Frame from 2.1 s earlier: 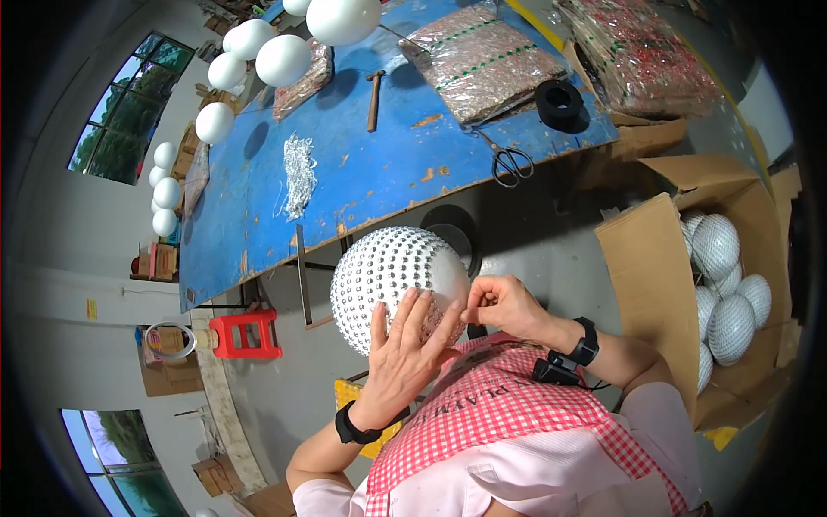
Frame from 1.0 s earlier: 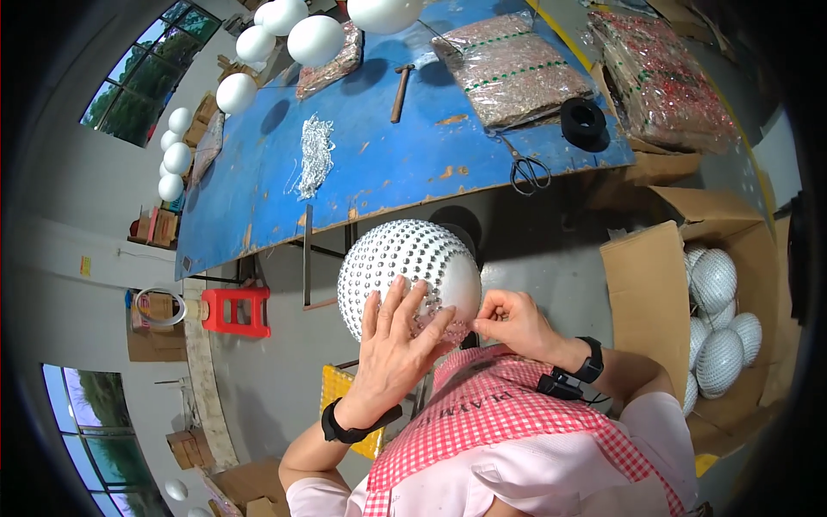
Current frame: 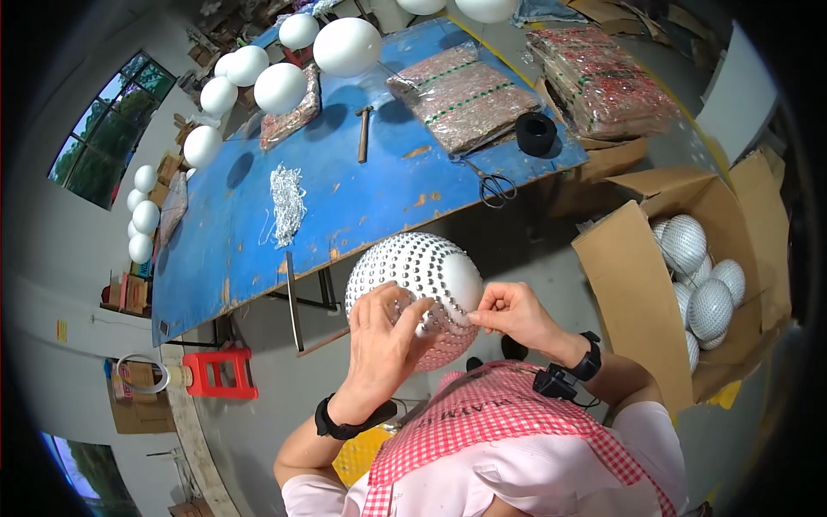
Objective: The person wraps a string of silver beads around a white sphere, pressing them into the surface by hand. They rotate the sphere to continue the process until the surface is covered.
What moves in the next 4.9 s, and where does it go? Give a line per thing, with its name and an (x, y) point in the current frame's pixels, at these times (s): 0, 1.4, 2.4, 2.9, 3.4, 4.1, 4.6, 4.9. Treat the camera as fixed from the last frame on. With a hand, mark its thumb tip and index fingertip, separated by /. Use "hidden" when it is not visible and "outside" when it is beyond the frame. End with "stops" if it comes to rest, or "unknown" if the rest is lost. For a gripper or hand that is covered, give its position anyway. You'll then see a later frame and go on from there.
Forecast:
white sphere covered with silver beads: (413, 300) (415, 300) (412, 293) (414, 292) (414, 276) (416, 265) (425, 262) (429, 261)
string of silver beads: (465, 318) (468, 314) (469, 299) (466, 289) (462, 278) (460, 272) (463, 268) (467, 270)
left hand: (433, 341)/(430, 301) (436, 340)/(441, 290) (419, 323)/(408, 279) (413, 312)/(404, 269) (404, 297)/(396, 262) (406, 294)/(386, 251) (414, 275)/(390, 243) (433, 285)/(396, 231)
right hand: (470, 318)/(481, 319) (472, 314)/(484, 315) (474, 298)/(482, 296) (472, 286)/(479, 282) (467, 273)/(473, 272) stops

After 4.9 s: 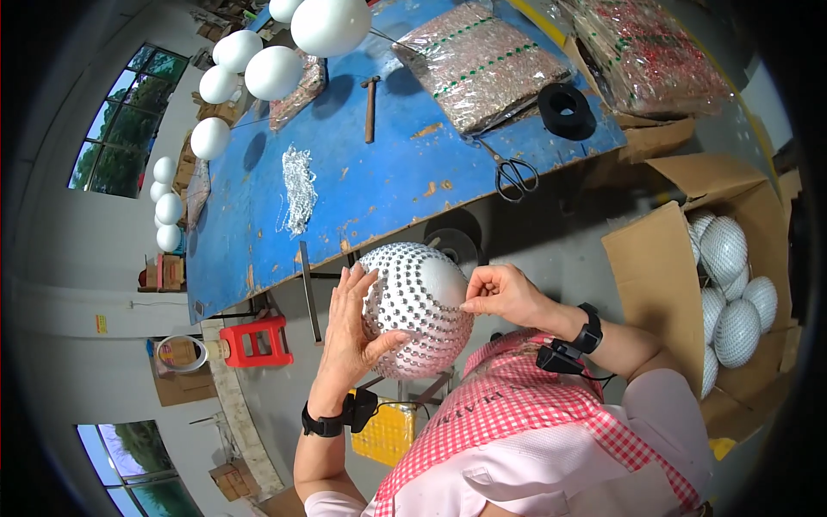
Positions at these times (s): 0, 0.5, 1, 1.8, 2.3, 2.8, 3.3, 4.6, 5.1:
white sphere covered with silver beads: (410, 310) (415, 312) (414, 315) (416, 326) (416, 333) (415, 341) (412, 343) (406, 353) (400, 355)
string of silver beads: (460, 309) (466, 308) (469, 316) (470, 334) (467, 337) (457, 342) (460, 352) (456, 364) (449, 366)
left hand: (411, 339)/(374, 274) (423, 343)/(388, 281) (441, 353)/(429, 298) (442, 361)/(428, 316) (439, 373)/(434, 327) (418, 370)/(412, 339) (428, 382)/(403, 335) (422, 398)/(408, 340) (413, 391)/(416, 357)
right hand: (463, 309)/(471, 305) (470, 307)/(476, 304) (478, 316)/(480, 310) (495, 346)/(480, 335) (490, 351)/(477, 337) (481, 353)/(463, 343) (478, 362)/(466, 353) (469, 371)/(467, 366) (463, 374)/(461, 370)

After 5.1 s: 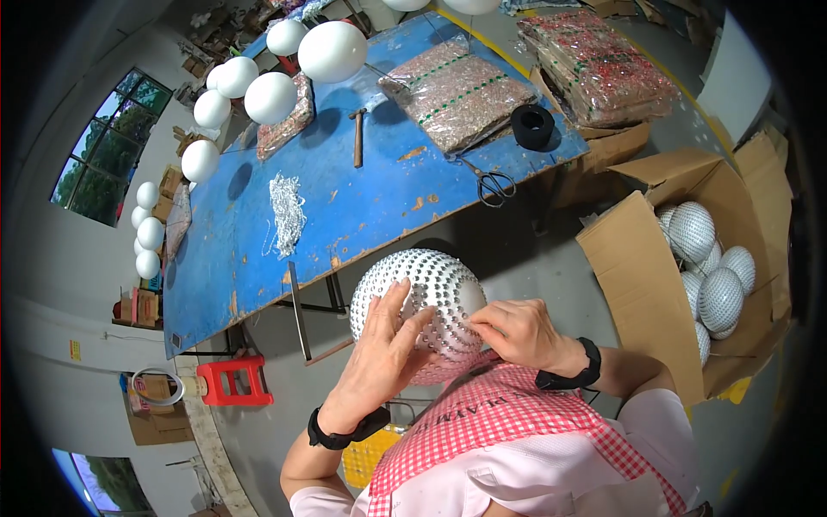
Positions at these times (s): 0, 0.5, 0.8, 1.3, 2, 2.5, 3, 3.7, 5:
white sphere covered with silver beads: (417, 315) (418, 315) (418, 315) (416, 314) (410, 310) (404, 304) (399, 299) (397, 291) (404, 286)
string of silver beads: (465, 322) (471, 326) (470, 326) (474, 328) (465, 323) (448, 309) (444, 291) (437, 271) (453, 272)
left hand: (430, 357)/(435, 311) (436, 362)/(452, 330) (430, 357)/(442, 330) (429, 370)/(423, 322) (423, 351)/(428, 308) (403, 327)/(406, 291) (409, 333)/(385, 275) (403, 319)/(378, 271) (443, 333)/(408, 285)
right hand: (479, 328)/(477, 323) (474, 322)/(481, 328) (476, 324)/(487, 331) (479, 324)/(486, 328) (483, 331)/(474, 321) (483, 320)/(454, 307) (470, 301)/(448, 291) (455, 280)/(443, 271) (455, 266)/(464, 278)

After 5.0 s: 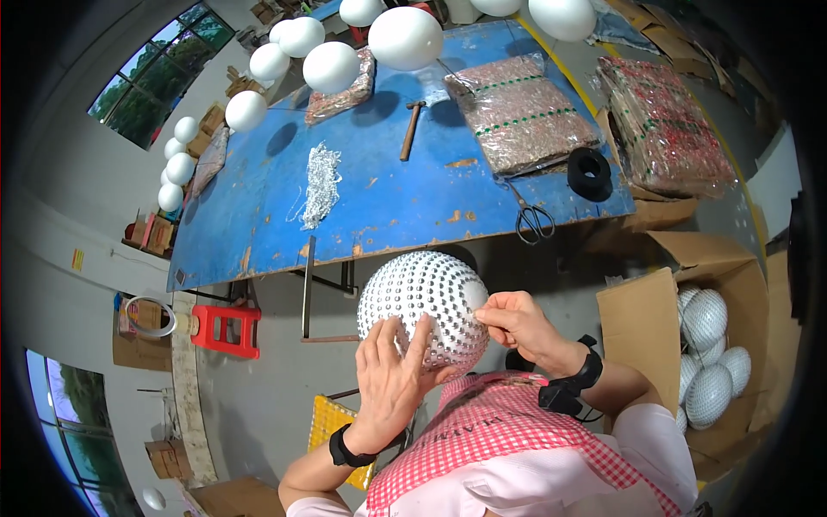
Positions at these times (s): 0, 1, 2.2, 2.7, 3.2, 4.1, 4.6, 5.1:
white sphere covered with silver beads: (423, 317) (435, 311) (446, 316) (448, 319) (447, 324) (451, 327) (448, 327) (444, 330)
string of silver beads: (474, 315) (477, 310) (487, 320) (487, 328) (486, 333) (491, 344) (490, 342) (487, 350)
left hand: (447, 370)/(427, 320) (446, 358)/(434, 305) (451, 352)/(445, 302) (453, 361)/(452, 297) (455, 369)/(453, 310) (462, 379)/(462, 309) (452, 377)/(454, 323) (449, 390)/(445, 331)
right hand: (478, 310)/(482, 323) (482, 310)/(489, 319) (491, 318)/(497, 322) (491, 326)/(497, 332) (491, 334)/(497, 337) (498, 339)/(504, 332) (496, 341)/(504, 335) (492, 353)/(501, 348)

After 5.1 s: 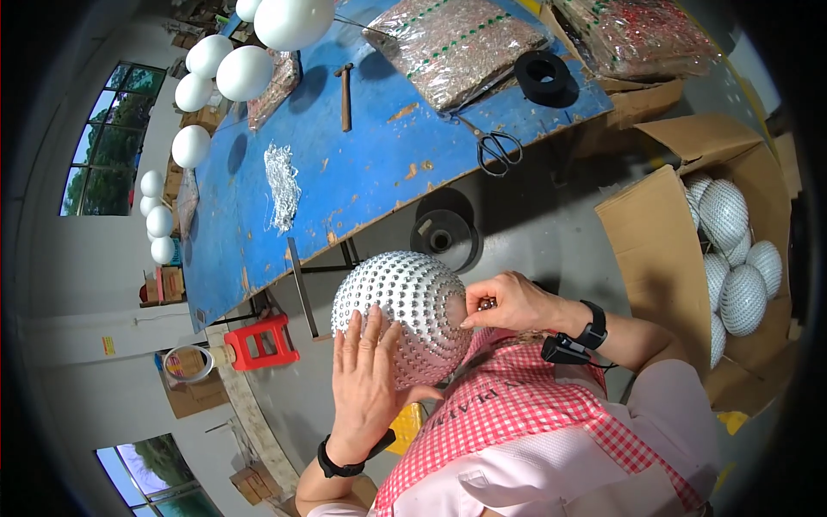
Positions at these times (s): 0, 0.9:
left hand: (427, 381)/(397, 325) (402, 388)/(353, 323)
right hand: (468, 328)/(478, 318) (458, 340)/(473, 333)

